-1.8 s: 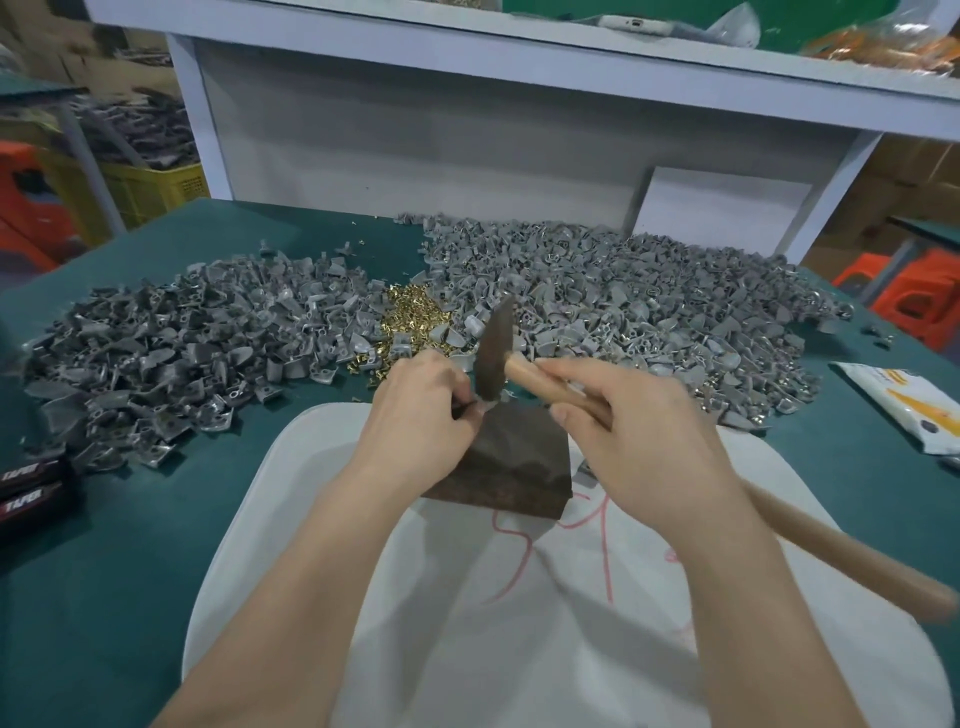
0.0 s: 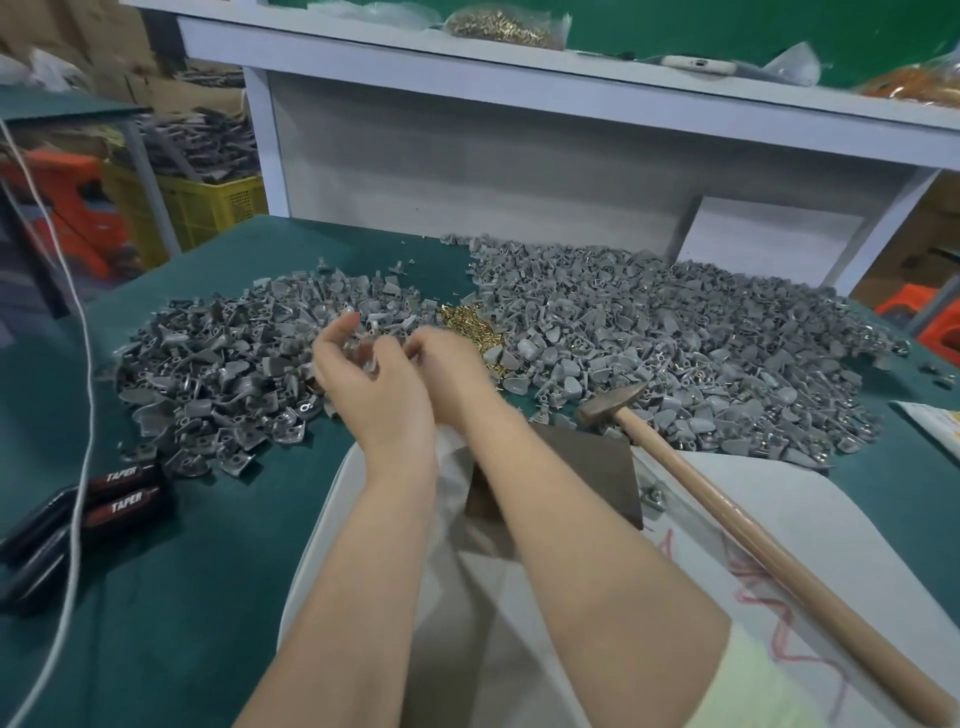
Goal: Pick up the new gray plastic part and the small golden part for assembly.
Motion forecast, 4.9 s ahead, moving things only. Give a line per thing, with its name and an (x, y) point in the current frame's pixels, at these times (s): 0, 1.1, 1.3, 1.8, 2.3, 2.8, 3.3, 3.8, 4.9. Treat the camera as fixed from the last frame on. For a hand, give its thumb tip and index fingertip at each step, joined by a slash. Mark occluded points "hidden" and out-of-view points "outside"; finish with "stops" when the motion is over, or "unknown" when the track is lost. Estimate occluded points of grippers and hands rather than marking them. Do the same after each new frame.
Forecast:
small gray plastic part: hidden (474, 335) (475, 333) (462, 331) (573, 425) (560, 434) stops
left hand: (378, 341)/(357, 310) (462, 337)/(463, 336) (463, 334)/(465, 337) (450, 335)/(452, 337) (563, 421)/(565, 422) (562, 435)/(562, 435) (560, 433)/(557, 436) stops
right hand: (408, 355)/(397, 359) (503, 393)/(502, 370) (490, 392)/(494, 376) (499, 385)/(498, 366) (611, 383)/(594, 383) (563, 423)/(561, 424) (567, 421)/(569, 430) (563, 422)/(565, 431) (572, 420)/(571, 432)

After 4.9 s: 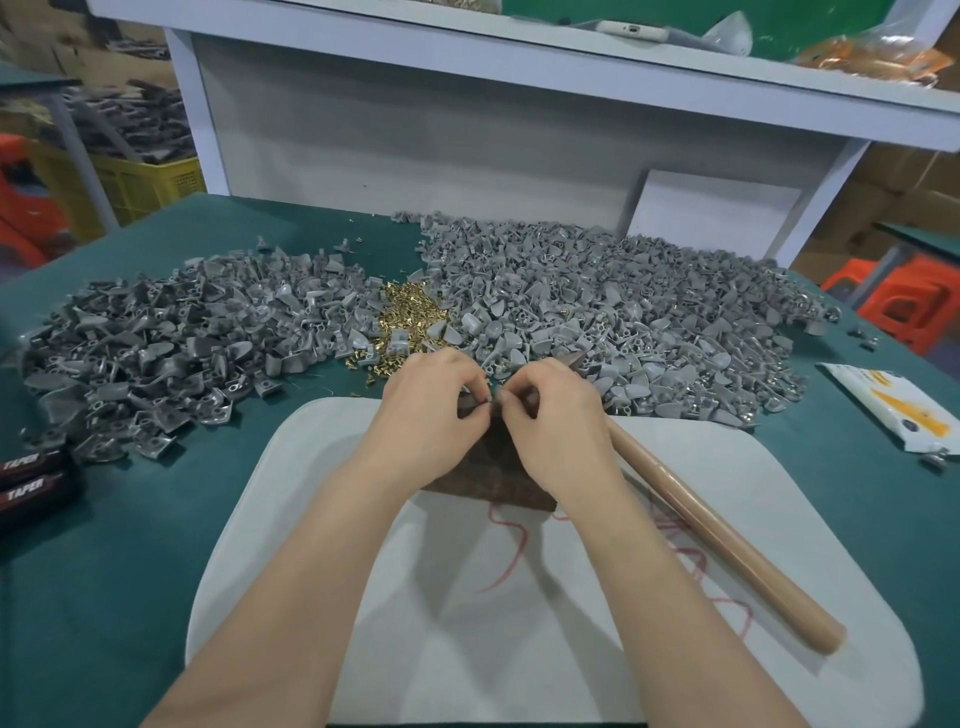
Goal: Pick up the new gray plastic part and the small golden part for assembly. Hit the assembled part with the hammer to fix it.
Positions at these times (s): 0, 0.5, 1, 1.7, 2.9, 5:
hammer with wooden handle: (674, 491) (582, 406) (609, 373) (580, 397) (639, 470) (639, 470)
small gray plastic part: (494, 402) (498, 402) (491, 401) (488, 404) (484, 377) hidden
left hand: (487, 401)/(488, 406) (490, 403)/(487, 406) (484, 401)/(477, 400) (480, 398)/(475, 412) (477, 371)/(478, 370) (291, 275)/(274, 238)
right hand: (504, 388)/(503, 400) (588, 373)/(584, 375) (581, 369)/(575, 337) (540, 395)/(522, 349) (486, 374)/(479, 369) unknown

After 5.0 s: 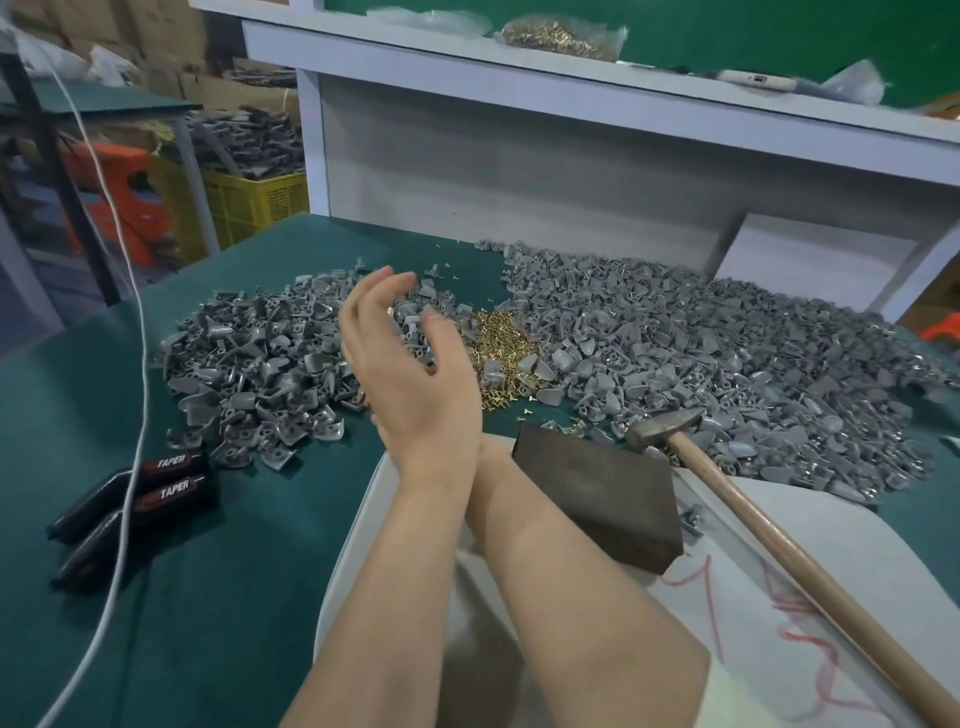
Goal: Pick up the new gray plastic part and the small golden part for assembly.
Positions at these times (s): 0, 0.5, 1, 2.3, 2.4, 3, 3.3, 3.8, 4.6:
small gray plastic part: hidden (481, 328) (468, 332) (404, 330) (406, 330) (602, 423) (614, 442) (614, 442) (612, 457)
left hand: (431, 313)/(425, 278) (475, 328)/(472, 311) (453, 330)/(467, 325) (400, 329)/(411, 332) (400, 329)/(410, 332) (595, 417)/(599, 418) (611, 429)/(613, 412) (612, 414)/(618, 415) (607, 443)/(609, 446)

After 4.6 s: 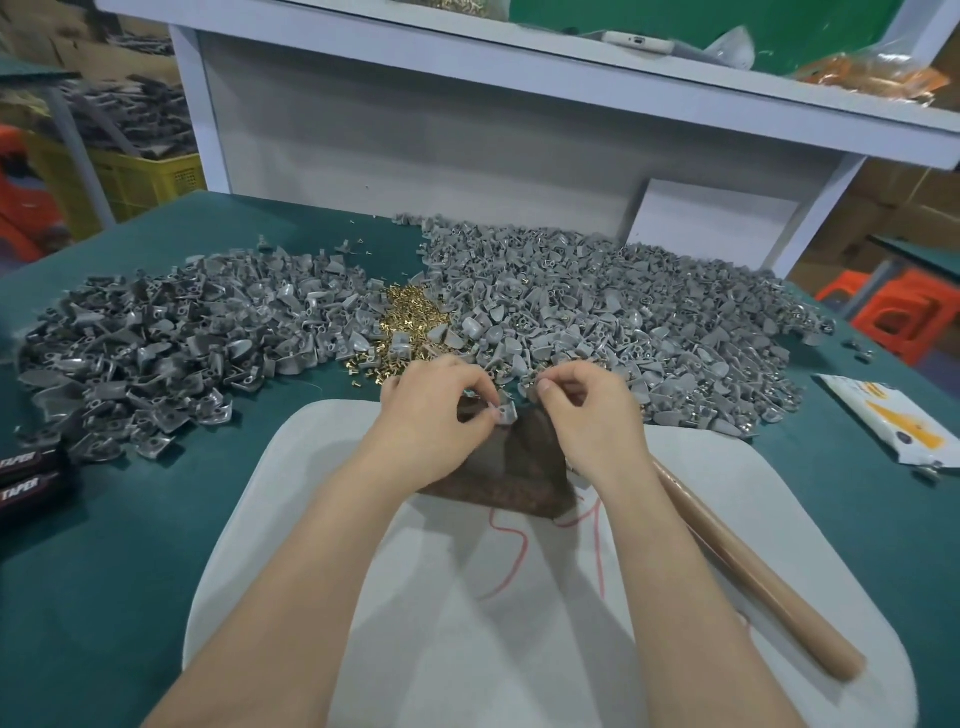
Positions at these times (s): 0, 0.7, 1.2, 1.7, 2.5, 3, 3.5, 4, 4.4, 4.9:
small gray plastic part: (506, 413) (361, 295) (371, 296) (458, 342) (505, 391) (501, 410) (492, 410) (487, 399) (487, 399) (494, 405)
left hand: (501, 401)/(501, 402) (352, 301)/(355, 295) (363, 303)/(367, 297) (445, 339)/(452, 337) (496, 379)/(502, 381) (496, 395)/(494, 381) (493, 408)/(493, 412) (484, 402)/(481, 406) (483, 406)/(478, 406) (489, 405)/(484, 414)
right hand: (542, 380)/(532, 382) (488, 372)/(479, 368) (424, 374)/(431, 364) (451, 329)/(451, 325) (508, 378)/(508, 360) (514, 383)/(515, 386) (498, 400)/(494, 401) (504, 389)/(487, 380) (502, 385)/(489, 377) (506, 393)/(493, 389)

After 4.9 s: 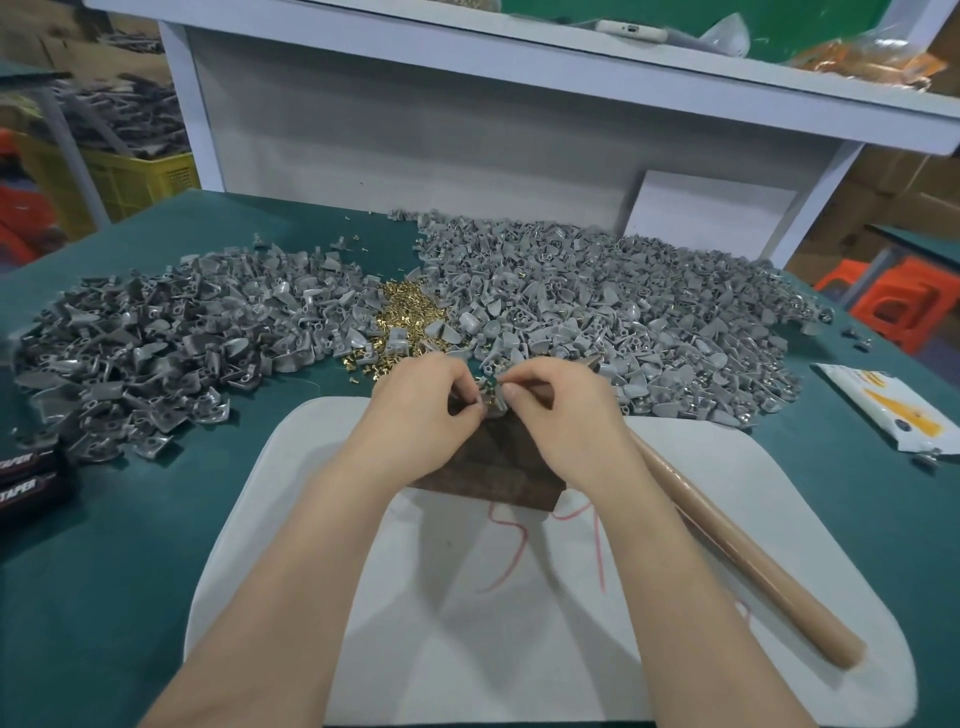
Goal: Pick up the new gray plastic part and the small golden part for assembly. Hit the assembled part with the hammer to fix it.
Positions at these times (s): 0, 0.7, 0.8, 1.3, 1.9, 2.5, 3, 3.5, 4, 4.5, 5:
hammer with wooden handle: (686, 497) (686, 497) (686, 497) (686, 497) (686, 497) (686, 497) (686, 497) (594, 408) (610, 365) (607, 348) (576, 393)
left hand: (487, 400)/(482, 408) (485, 401)/(478, 408) (486, 400)/(478, 409) (486, 401)/(479, 410) (487, 402)/(480, 409) (488, 396)/(476, 401) (477, 399)/(470, 401) (488, 399)/(479, 408) (470, 389)/(461, 399) (468, 389)/(453, 407) (472, 388)/(464, 403)
right hand: (503, 387)/(490, 383) (492, 394)/(486, 400) (493, 394)/(491, 402) (497, 388)/(486, 395) (497, 394)/(488, 395) (507, 390)/(491, 390) (507, 381)/(486, 378) (593, 414)/(607, 444) (567, 360)/(563, 303) (562, 344)/(560, 282) (542, 388)/(524, 345)

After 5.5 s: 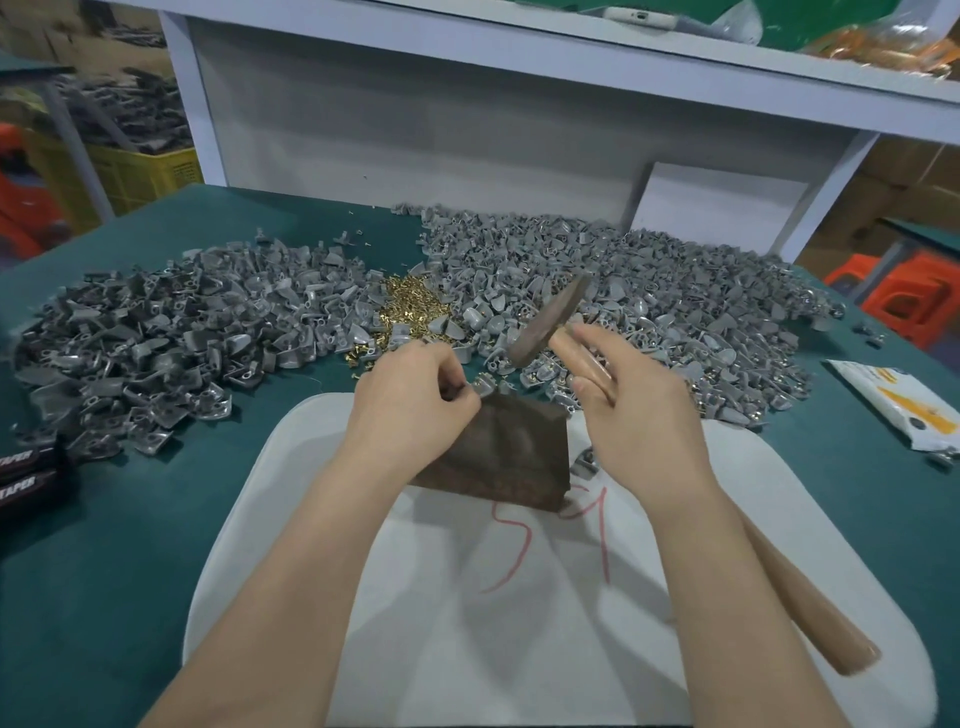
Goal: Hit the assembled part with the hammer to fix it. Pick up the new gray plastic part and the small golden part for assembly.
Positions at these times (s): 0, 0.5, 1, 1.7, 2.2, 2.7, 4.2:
hammer with wooden handle: (603, 381) (583, 380) (624, 454) stops
small gray plastic part: (482, 387) (495, 386) (499, 395) (504, 347) hidden hidden hidden
small gray plastic part: hidden hidden hidden hidden hidden (331, 287) (502, 396)
left hand: (472, 386)/(468, 389) (489, 384)/(484, 395) (494, 389)/(490, 389) (487, 355)/(490, 348) (333, 274)/(325, 243) (328, 289)/(318, 260) (503, 388)/(497, 386)
right hand: (580, 377)/(567, 320) (578, 364)/(574, 356) (504, 387)/(503, 390) (518, 343)/(514, 332) unknown

